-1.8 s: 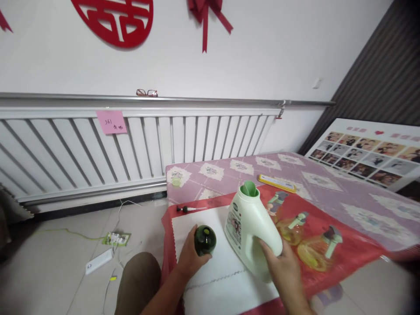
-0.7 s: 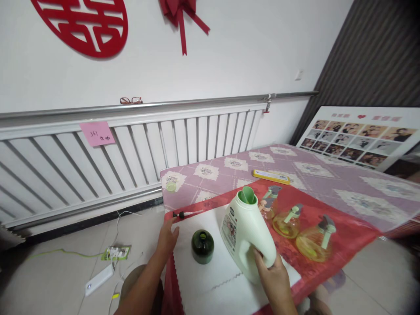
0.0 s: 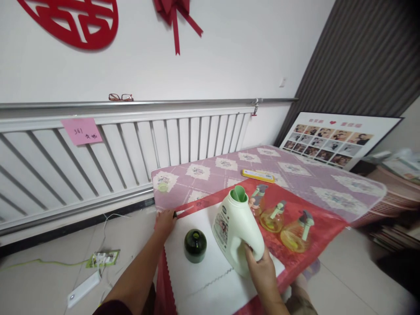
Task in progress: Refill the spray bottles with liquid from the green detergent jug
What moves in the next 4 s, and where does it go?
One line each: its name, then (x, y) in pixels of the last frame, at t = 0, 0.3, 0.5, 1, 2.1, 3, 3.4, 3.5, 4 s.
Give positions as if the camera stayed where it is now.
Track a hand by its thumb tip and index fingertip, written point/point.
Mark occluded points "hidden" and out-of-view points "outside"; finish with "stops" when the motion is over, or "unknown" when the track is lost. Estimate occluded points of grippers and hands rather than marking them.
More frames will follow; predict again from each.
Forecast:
black spray head with tube: (175, 214) (168, 215) (162, 225) (170, 230) (199, 232) (200, 234) (197, 229) stops
left hand: (175, 217)/(176, 212) (169, 218)/(172, 212) (165, 228)/(167, 217) (163, 230)/(174, 232) (195, 233)/(206, 224) (197, 245)/(195, 231) (196, 243)/(194, 230) stops
right hand: (246, 243)/(249, 241) (246, 244)/(249, 241) (246, 244)/(249, 241) (245, 244)/(246, 243) (247, 245)/(248, 245) (205, 243)/(205, 232) (197, 236)/(193, 228) (196, 235)/(193, 230) (195, 237)/(195, 234)

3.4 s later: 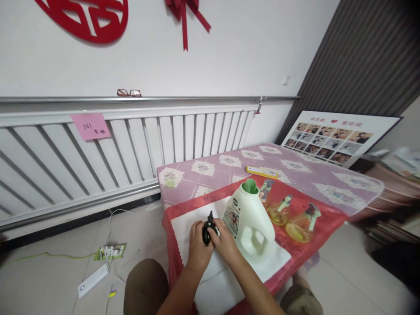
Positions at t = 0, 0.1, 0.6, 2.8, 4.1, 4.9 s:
light green detergent jug: (249, 220) (249, 220) (249, 220) (249, 220) (225, 209) (222, 208)
dark green bottle: (208, 234) (208, 235) (209, 235) (208, 236) (207, 236) (213, 253)
black spray head with tube: (210, 221) (210, 222) (210, 223) (209, 224) (205, 224) (213, 246)
left hand: (209, 234)/(206, 223) (209, 234)/(206, 223) (208, 236)/(204, 222) (209, 239)/(203, 223) (211, 243)/(199, 222) (214, 263)/(198, 238)
right hand: (210, 228)/(207, 221) (210, 227)/(206, 222) (208, 229)/(208, 226) (217, 235)/(218, 221) (238, 233)/(241, 225) (223, 267)/(225, 245)

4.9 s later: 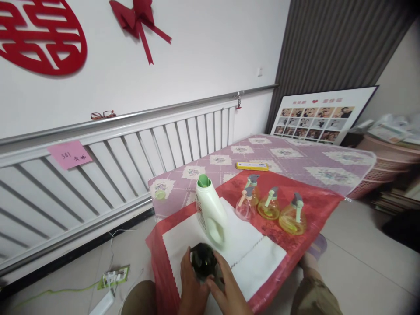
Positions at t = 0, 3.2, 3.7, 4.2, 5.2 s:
dark green bottle: (203, 262) (271, 232) stops
black spray head with tube: (201, 255) (277, 213) stops

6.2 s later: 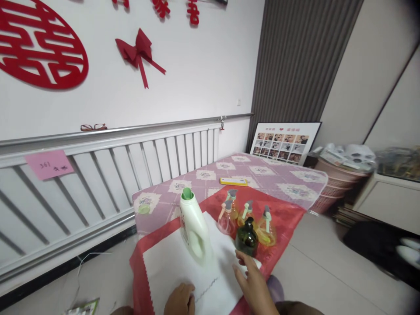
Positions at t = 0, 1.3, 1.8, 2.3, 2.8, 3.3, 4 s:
light green detergent jug: (195, 225) (205, 253) stops
dark green bottle: (246, 242) (246, 242) (246, 242) (245, 243) (253, 288) outside outside
black spray head with tube: (249, 222) (249, 222) (249, 222) (248, 225) (262, 256) (217, 292) (189, 298)
right hand: (236, 264)/(234, 252) (220, 269)/(213, 259) (253, 240)/(256, 228) (245, 231)/(245, 223) (254, 263)/(258, 256) (203, 305)/(204, 286) (184, 308)/(185, 272)

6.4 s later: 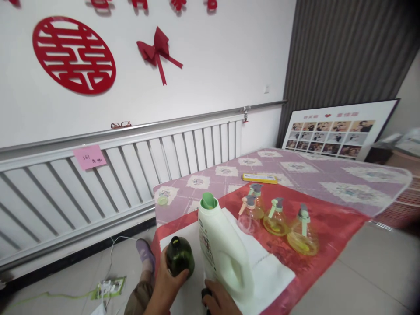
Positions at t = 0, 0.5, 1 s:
black spray head with tube: (207, 296) (195, 298) (195, 298)

